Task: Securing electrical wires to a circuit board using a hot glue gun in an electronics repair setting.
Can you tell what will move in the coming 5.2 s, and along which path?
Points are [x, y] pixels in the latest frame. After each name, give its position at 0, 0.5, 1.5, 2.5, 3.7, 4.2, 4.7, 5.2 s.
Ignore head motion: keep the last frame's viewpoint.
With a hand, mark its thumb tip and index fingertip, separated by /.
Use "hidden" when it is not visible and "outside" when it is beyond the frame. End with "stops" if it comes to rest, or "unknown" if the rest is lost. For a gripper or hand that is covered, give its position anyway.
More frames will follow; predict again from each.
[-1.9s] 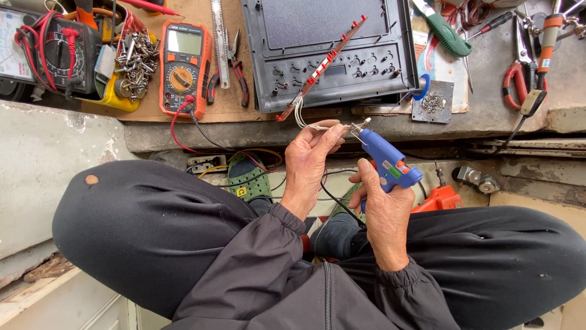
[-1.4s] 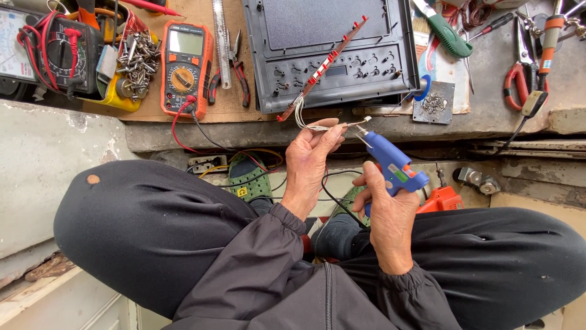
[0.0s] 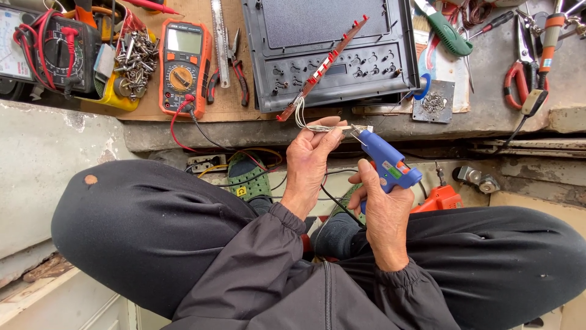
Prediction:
blue hot glue gun: [385, 160] [381, 161] [382, 162] [402, 161] [391, 166] stops
right hand: [365, 159]/[358, 175] [360, 160]/[353, 177] [361, 161]/[354, 179] [382, 160]/[372, 172] [370, 161]/[360, 171] [365, 163]/[356, 172] stops

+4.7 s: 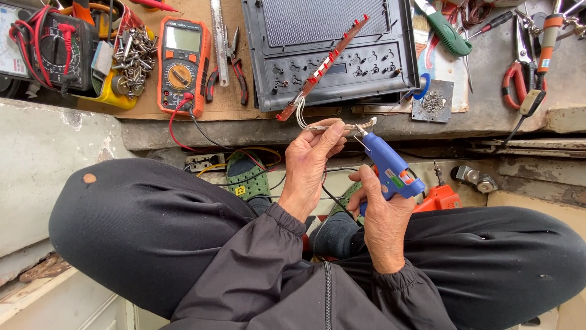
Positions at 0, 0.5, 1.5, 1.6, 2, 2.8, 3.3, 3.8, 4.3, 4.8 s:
blue hot glue gun: [387, 165] [386, 168] [386, 166] [382, 167] [388, 165] [382, 163] [391, 164] [387, 165] [400, 130] [383, 135]
left hand: [341, 127]/[338, 122] [338, 124]/[334, 121] [339, 123]/[334, 122] [339, 123]/[333, 122] [338, 124]/[334, 122] [337, 124]/[334, 121] [335, 126]/[333, 123] [333, 126]/[331, 122] [321, 129]/[313, 120] [317, 130]/[308, 120]
right hand: [366, 162]/[355, 172] [363, 165]/[353, 174] [363, 163]/[353, 172] [361, 165]/[351, 173] [365, 162]/[355, 172] [360, 160]/[348, 169] [369, 158]/[354, 168] [368, 162]/[357, 170] [371, 133]/[378, 131] [354, 145]/[360, 141]

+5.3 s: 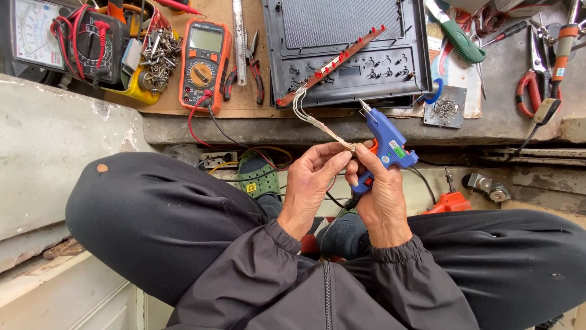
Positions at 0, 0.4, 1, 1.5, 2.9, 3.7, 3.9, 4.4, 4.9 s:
blue hot glue gun: [387, 142] [384, 144] [379, 146] [365, 166] [341, 169] [341, 181] [341, 184] stops
long circuit board with white wires: [330, 66] [329, 66] [334, 55] [326, 57] [336, 74] [329, 80] stops
left hand: [350, 157]/[345, 147] [352, 151]/[351, 145] [330, 150]/[325, 140] [279, 142]/[277, 132] [240, 113]/[241, 100] [257, 125]/[251, 109] [259, 124]/[255, 110] [259, 130]/[254, 115] [263, 131]/[257, 116]
right hand: [361, 149]/[366, 146] [356, 152]/[362, 151] [351, 151]/[356, 149] [347, 176]/[339, 176] [317, 187]/[303, 187] [312, 203]/[306, 190] [313, 204]/[309, 189] [314, 207]/[310, 192] [319, 203]/[313, 190]

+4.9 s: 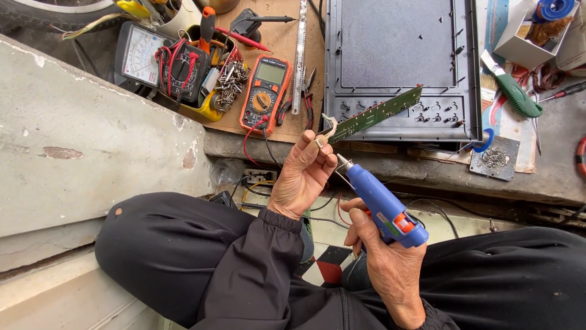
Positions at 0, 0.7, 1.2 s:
blue hot glue gun: [379, 203] [476, 141] [514, 159]
long circuit board with white wires: [375, 115] [369, 117] [402, 114]
left hand: [313, 150]/[309, 138] [308, 143]/[310, 123] [334, 137]/[336, 117]
right hand: [354, 214]/[349, 203] [434, 159]/[440, 133] [472, 172]/[478, 150]

